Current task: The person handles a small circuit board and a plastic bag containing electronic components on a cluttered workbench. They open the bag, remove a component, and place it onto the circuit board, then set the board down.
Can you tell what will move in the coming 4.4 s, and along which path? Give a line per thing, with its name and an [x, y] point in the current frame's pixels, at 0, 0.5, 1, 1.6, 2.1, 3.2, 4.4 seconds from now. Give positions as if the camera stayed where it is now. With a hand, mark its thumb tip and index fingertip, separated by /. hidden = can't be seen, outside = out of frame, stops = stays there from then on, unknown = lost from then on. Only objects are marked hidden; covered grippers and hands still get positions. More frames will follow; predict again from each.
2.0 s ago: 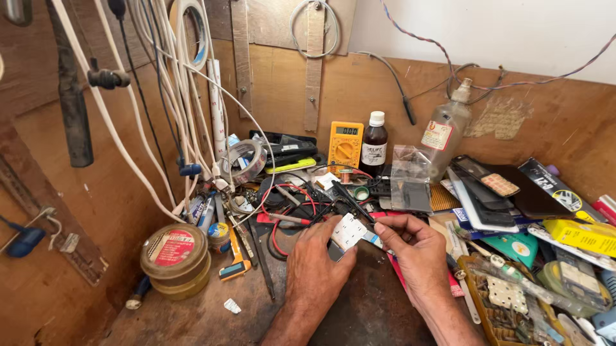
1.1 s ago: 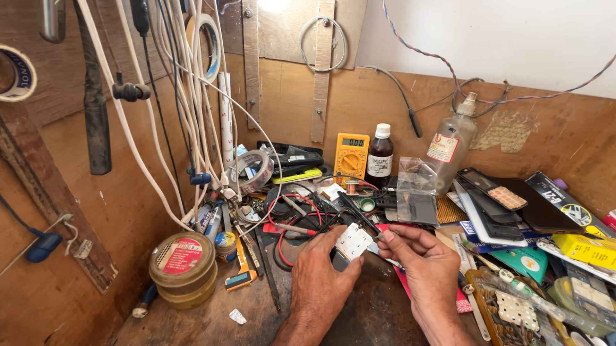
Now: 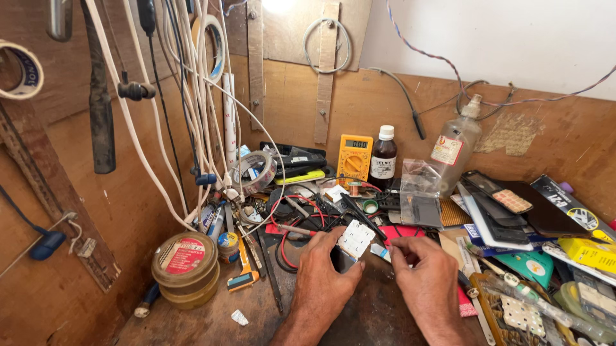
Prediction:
right hand: [393, 251]/[394, 241] [399, 238]/[398, 231] stops

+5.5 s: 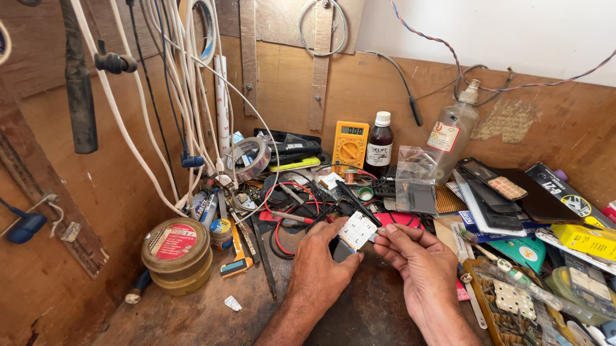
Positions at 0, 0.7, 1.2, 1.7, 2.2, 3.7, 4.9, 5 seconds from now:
left hand: [359, 256]/[346, 222] [360, 257]/[347, 224] [359, 256]/[348, 223] [359, 257]/[347, 223] [360, 259]/[347, 223] [360, 259]/[337, 206] [358, 266]/[346, 215] [357, 266]/[345, 215]
right hand: [395, 228]/[393, 228] [395, 228]/[393, 227] [392, 229]/[390, 228] [389, 231]/[387, 229] [385, 232]/[384, 227] [405, 243]/[413, 240] [368, 239]/[380, 237] [369, 239]/[379, 239]

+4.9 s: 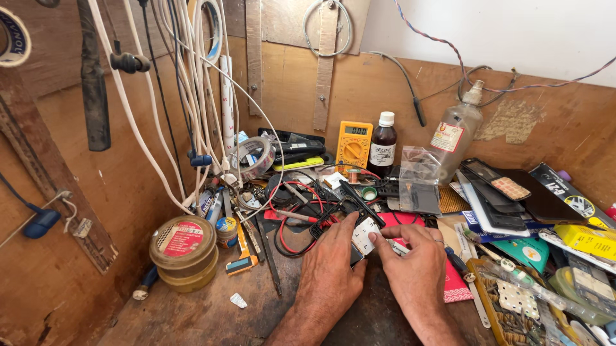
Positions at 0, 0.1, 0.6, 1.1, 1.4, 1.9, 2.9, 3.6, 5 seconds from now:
left hand: [362, 264]/[351, 213] [362, 264]/[350, 213] [362, 264]/[338, 207] [361, 262]/[340, 209] [361, 261]/[339, 209] [361, 263]/[338, 210] [354, 257]/[335, 206] [353, 253]/[348, 230] [363, 266]/[353, 241]
right hand: [373, 238]/[384, 236] [373, 237]/[383, 238] [376, 238]/[385, 239] [370, 243]/[377, 234] [372, 245]/[378, 240] [373, 243]/[378, 241] [357, 257]/[358, 247] [355, 262]/[352, 249] [407, 225]/[414, 229]

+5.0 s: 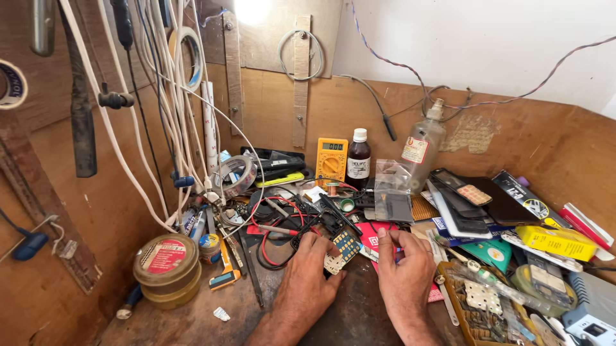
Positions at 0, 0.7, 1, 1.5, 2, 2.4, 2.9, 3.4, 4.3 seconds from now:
small phone circuit board with white keypad film: [341, 252] [339, 258] [338, 261] [337, 265] [336, 266] [334, 264] [332, 263] [327, 267] [327, 268]
green and white toothbrush: [480, 271] [480, 271] [480, 271] [481, 266] [481, 262] [464, 230] [379, 274] [357, 266] [350, 263]
left hand: [343, 274]/[333, 251] [335, 278]/[329, 261] [336, 280]/[330, 259] [334, 282]/[328, 266] [332, 281]/[326, 269] [327, 285]/[327, 268] stops
right hand: [382, 233]/[389, 237] [378, 235]/[385, 240] [368, 242]/[374, 245] [451, 253]/[459, 251] [465, 242]/[466, 239] [467, 207]/[466, 196] [371, 274]/[367, 256] [355, 271]/[337, 244] [355, 272]/[340, 246]

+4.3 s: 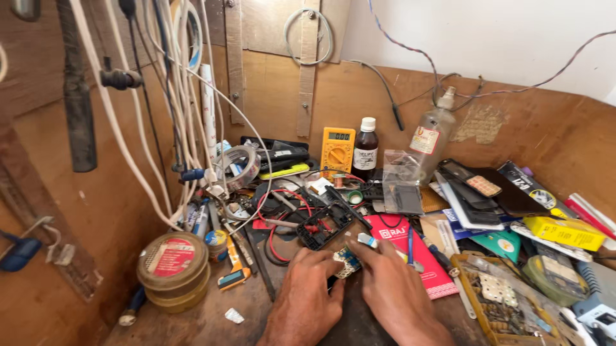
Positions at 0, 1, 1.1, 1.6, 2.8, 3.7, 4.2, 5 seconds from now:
green and white toothbrush: [371, 259] [365, 261] [382, 269] [375, 263] [366, 259] [383, 261] [388, 264] [371, 235]
right hand: [373, 267]/[355, 240] [369, 272]/[349, 249] [374, 281]/[349, 255] [372, 277]/[354, 260] [366, 267]/[348, 247] [372, 270]/[353, 253] [375, 264]/[368, 246] [346, 251]/[357, 251]

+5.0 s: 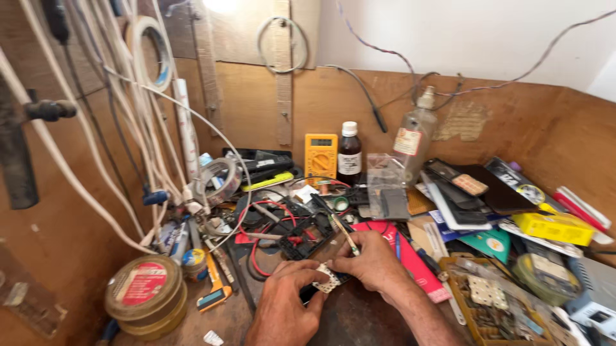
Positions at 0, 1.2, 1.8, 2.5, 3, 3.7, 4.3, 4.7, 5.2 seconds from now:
small phone circuit board with white keypad film: [326, 279] [328, 276] [331, 274] [329, 276] [330, 275] [333, 272] [331, 273] [332, 271] [331, 267]
green and white toothbrush: [352, 245] [353, 242] [358, 240] [352, 240] [357, 241] [389, 231] [384, 267] stops
right hand: [330, 262]/[341, 261] [331, 259]/[346, 256] [335, 259]/[349, 256] [333, 259]/[344, 259] [336, 258]/[349, 257] [373, 232]/[380, 216] [377, 268]/[376, 261] [365, 278]/[356, 251] [375, 284]/[360, 264]

